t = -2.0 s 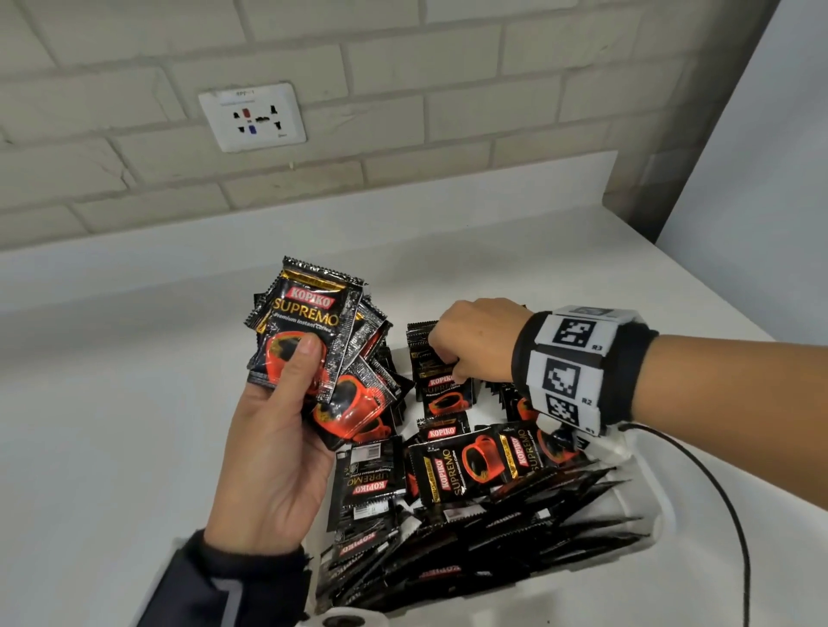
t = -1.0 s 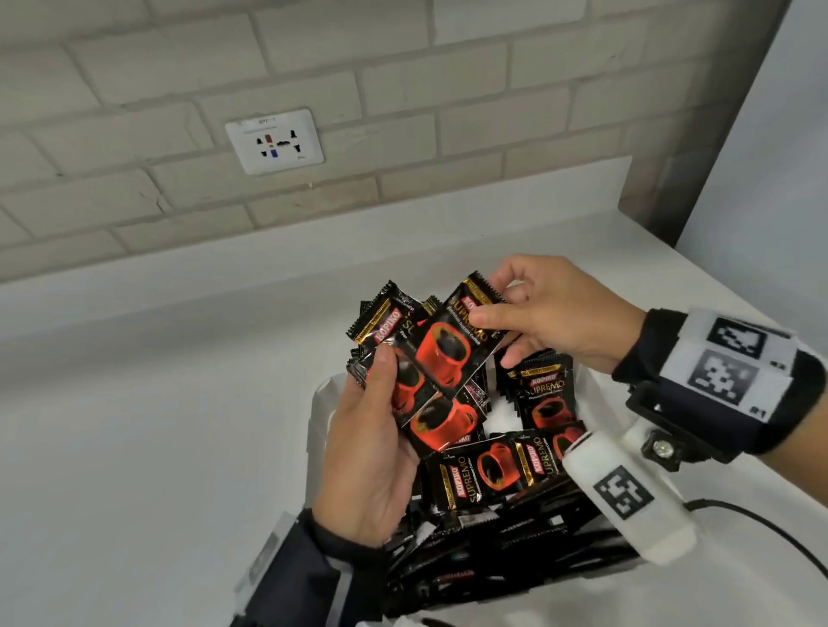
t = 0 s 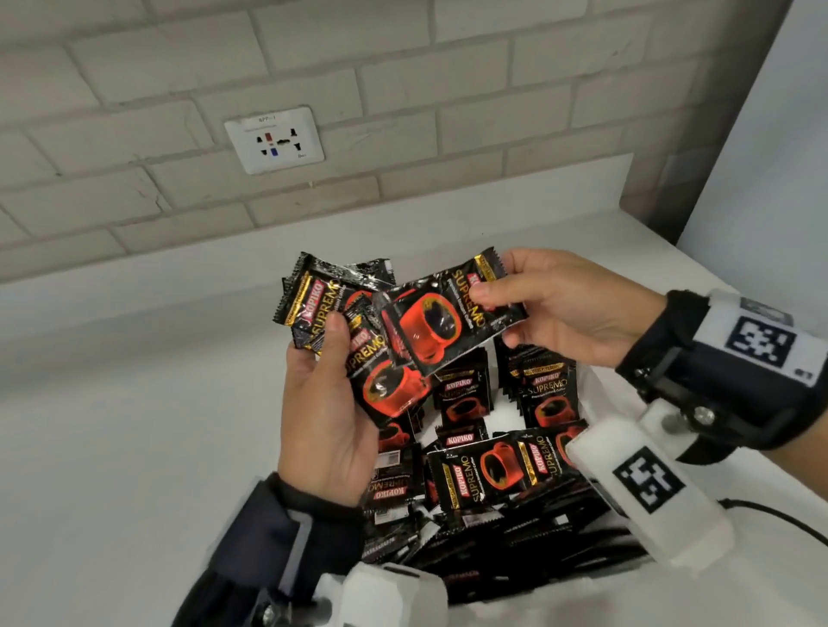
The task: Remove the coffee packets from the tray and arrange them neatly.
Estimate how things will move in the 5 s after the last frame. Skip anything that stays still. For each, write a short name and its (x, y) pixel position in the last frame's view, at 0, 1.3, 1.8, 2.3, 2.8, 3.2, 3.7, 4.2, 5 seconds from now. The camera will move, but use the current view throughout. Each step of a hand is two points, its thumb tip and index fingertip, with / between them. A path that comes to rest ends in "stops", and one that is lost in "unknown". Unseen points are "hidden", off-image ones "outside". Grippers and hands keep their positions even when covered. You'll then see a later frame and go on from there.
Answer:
bunch of black coffee packets: (358, 336) (474, 435) (470, 435) (467, 426) (457, 414) (446, 396) (453, 330) (449, 333) (440, 342)
black Kopiko coffee packet: (449, 310) (444, 319) (446, 334) (447, 339) (448, 336) (455, 345) stops
small stack of black coffee packets: hidden hidden hidden hidden hidden hidden (465, 361) (496, 375) (512, 377)
left hand: (339, 315)/(346, 300) (507, 425)/(487, 408) (496, 425)/(480, 403) (494, 419)/(476, 402) (485, 400)/(466, 391) (471, 367)/(466, 362) (466, 296)/(445, 294) (459, 309)/(456, 306) (441, 320)/(429, 303)
right hand: (466, 293)/(482, 281) (424, 309)/(429, 300) (441, 327)/(429, 317) (450, 328)/(438, 332) (452, 330)/(432, 320) (451, 271)/(440, 266) (450, 360)/(469, 328) (486, 383)/(468, 363) (504, 383)/(493, 350)

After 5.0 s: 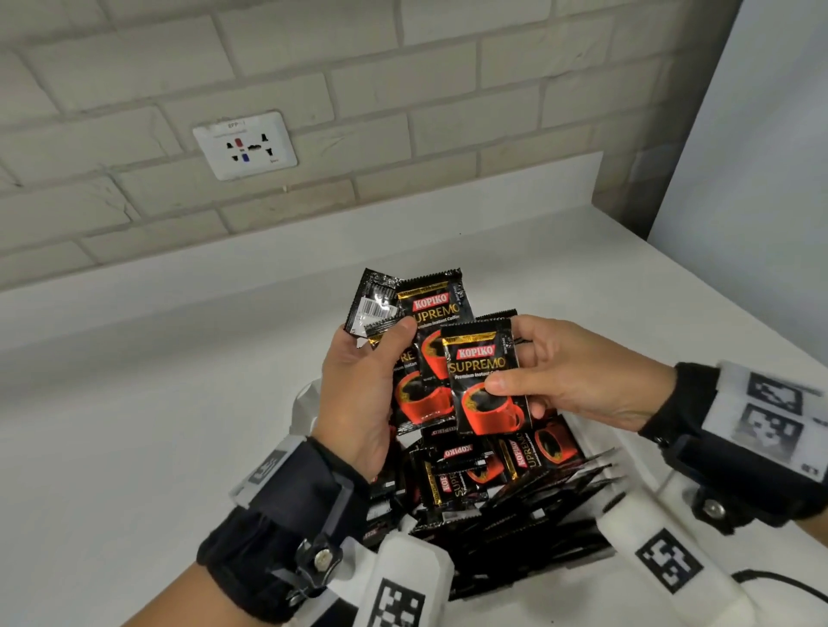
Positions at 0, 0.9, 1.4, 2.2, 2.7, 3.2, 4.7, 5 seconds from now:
bunch of black coffee packets: (414, 343) (422, 366) (306, 255) (308, 485) (290, 476) (376, 470) (410, 494) (415, 501)
small stack of black coffee packets: (485, 375) (482, 350) (537, 278) (477, 462) (441, 425) (439, 394) (438, 400) (453, 404)
left hand: (414, 321)/(402, 305) (452, 354)/(428, 319) (314, 237)/(312, 215) (330, 478)/(349, 466) (304, 470)/(331, 448) (418, 453)/(413, 452) (465, 486)/(452, 443) (466, 492)/(456, 459)
right hand: (478, 381)/(467, 349) (475, 351)/(490, 313) (536, 283)/(530, 235) (477, 459)/(490, 448) (454, 417)/(469, 416) (444, 370)/(445, 362) (438, 371)/(453, 365) (432, 389)/(451, 359)

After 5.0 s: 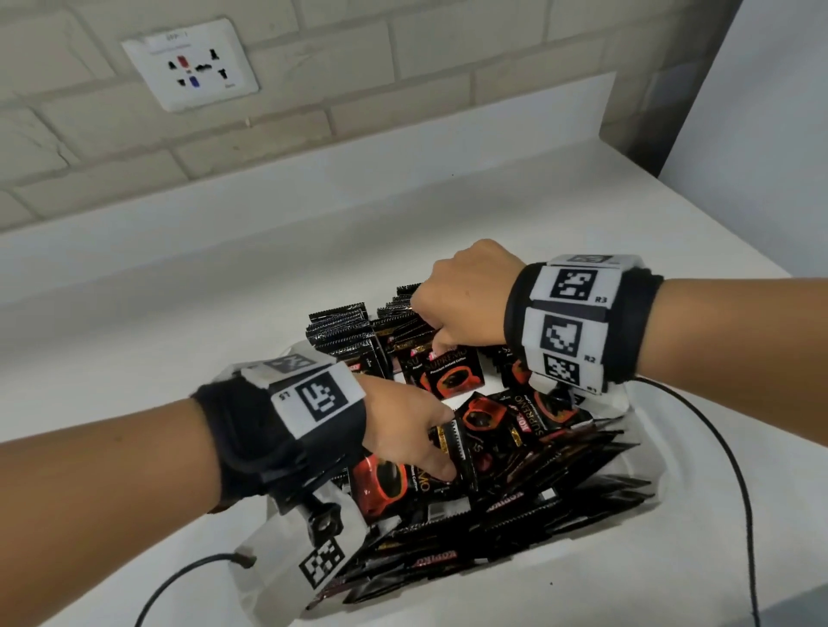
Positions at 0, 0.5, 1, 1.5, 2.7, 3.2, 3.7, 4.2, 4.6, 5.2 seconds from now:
bunch of black coffee packets: (408, 468) (391, 442) (373, 422) (402, 428) (416, 394) (420, 388) (408, 392) (348, 328) (473, 284) (551, 299)
left hand: (462, 459)/(450, 423) (446, 428)/(431, 415) (430, 400)/(423, 400) (449, 404)/(441, 400) (449, 358)/(427, 337) (452, 352)/(423, 322) (455, 355)/(427, 331) (369, 284)/(378, 270) (487, 257)/(475, 238) (472, 316)/(487, 300)
right hand: (423, 350)/(444, 317) (443, 350)/(457, 314) (427, 356)/(448, 315) (435, 380)/(371, 279) (448, 336)/(375, 277) (446, 339)/(378, 276) (447, 338)/(378, 275) (414, 282)/(393, 216) (476, 311)/(461, 269) (674, 321)/(561, 302)

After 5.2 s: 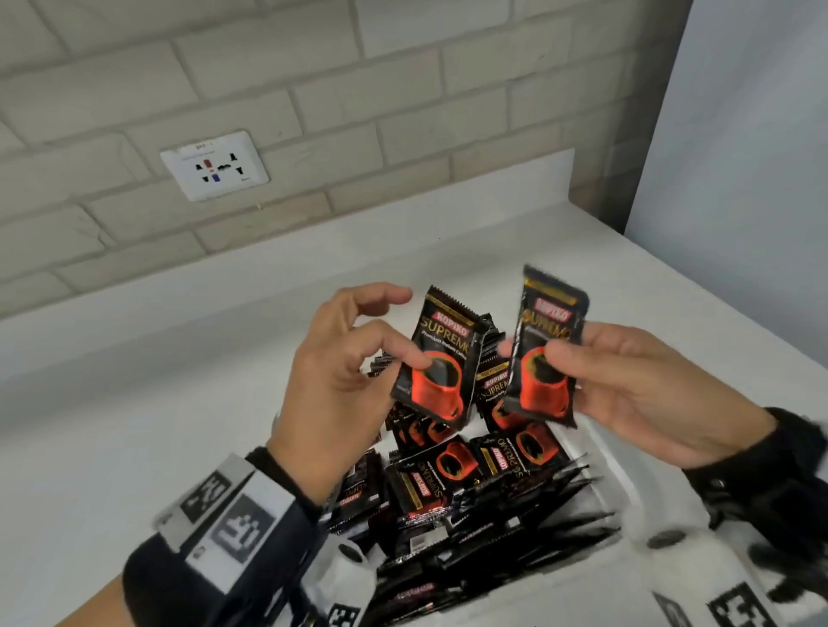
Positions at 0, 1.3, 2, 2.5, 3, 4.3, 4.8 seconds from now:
bunch of black coffee packets: (492, 352) (481, 359) (332, 430) (343, 429) (343, 429) (343, 445) (343, 445)
bunch of black coffee packets: hidden (354, 489) (354, 489) (358, 494) (361, 498) (409, 373) (470, 367)
left hand: (434, 368)/(441, 354) (392, 346)/(373, 303) (285, 443)/(276, 425) (368, 533)/(364, 464) (381, 544)/(372, 459) (401, 377)/(408, 357) (482, 394)/(480, 361)
right hand: (570, 366)/(505, 353) (456, 353)/(440, 333) (321, 407)/(310, 400) (338, 431)/(326, 401) (337, 394)/(326, 398) (419, 422)/(403, 364) (450, 434)/(443, 361)

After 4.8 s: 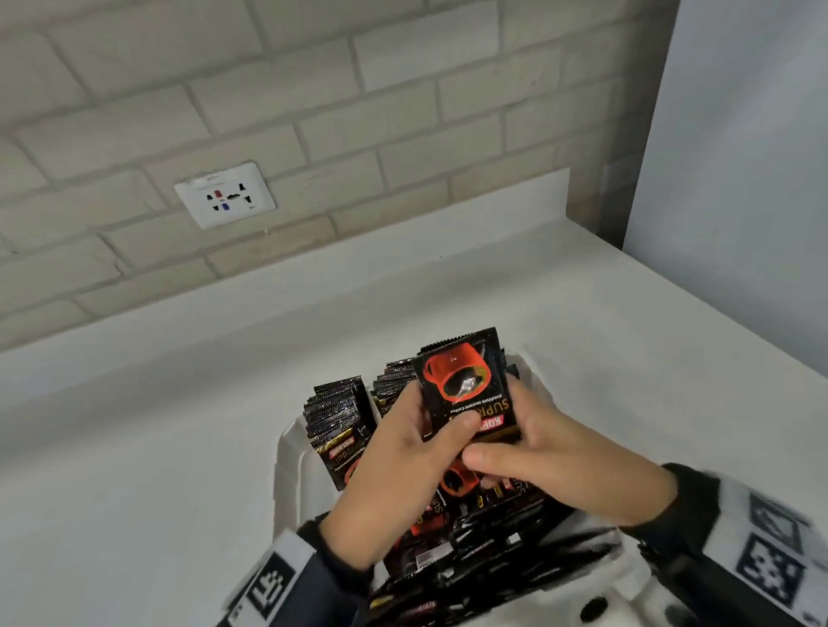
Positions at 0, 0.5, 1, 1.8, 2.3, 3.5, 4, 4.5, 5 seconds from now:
bunch of black coffee packets: (466, 385) (462, 413) (512, 536) (415, 424) (427, 433) (404, 429) (368, 407) (401, 413) (387, 413)
small stack of black coffee packets: hidden hidden hidden (473, 466) (492, 451) (493, 501) (497, 492) (467, 493) (437, 484)
left hand: (478, 411)/(477, 379) (488, 449)/(477, 405) (527, 547)/(529, 481) (444, 438)/(431, 402) (423, 438)/(436, 421) (444, 477)/(435, 430) (415, 444)/(396, 399) (434, 450)/(428, 408) (428, 464)/(392, 389)
right hand: (447, 451)/(440, 379) (474, 455)/(463, 409) (523, 549)/(445, 505) (479, 450)/(468, 399) (496, 446)/(493, 395) (476, 475)/(483, 469) (486, 479)/(476, 455) (462, 478)/(481, 439) (433, 444)/(415, 391)

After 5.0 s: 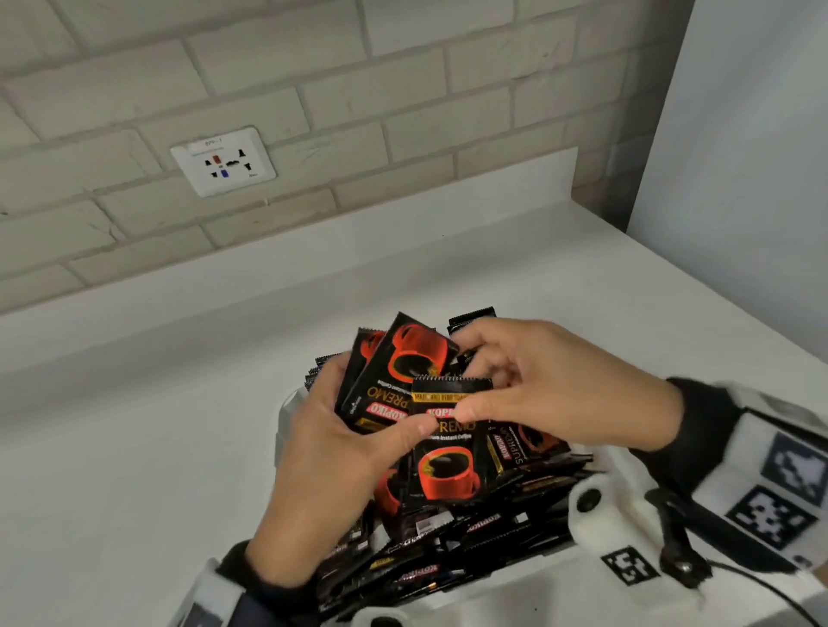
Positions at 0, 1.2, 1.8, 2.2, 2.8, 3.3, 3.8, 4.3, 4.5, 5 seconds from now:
bunch of black coffee packets: (395, 378) (176, 362) (323, 393) (360, 362) (390, 368) (405, 389) (379, 330) (423, 332) (463, 361) (524, 386)
small stack of black coffee packets: (449, 442) (331, 437) (344, 444) stops
left hand: (436, 427)/(399, 355) (192, 365)/(206, 337) (310, 396)/(326, 376) (357, 390)/(344, 352) (380, 352)/(394, 364) (404, 376)/(403, 384) (386, 341)/(331, 288) (405, 342)/(421, 329) (440, 375)/(450, 337) (516, 472)/(502, 438)
right hand: (440, 409)/(423, 357) (342, 408)/(329, 409) (337, 319)/(332, 295) (439, 339)/(430, 336) (433, 359)/(438, 364) (403, 390)/(407, 294) (383, 324)/(355, 277) (415, 321)/(373, 263) (455, 345)/(430, 328) (519, 364)/(510, 356)

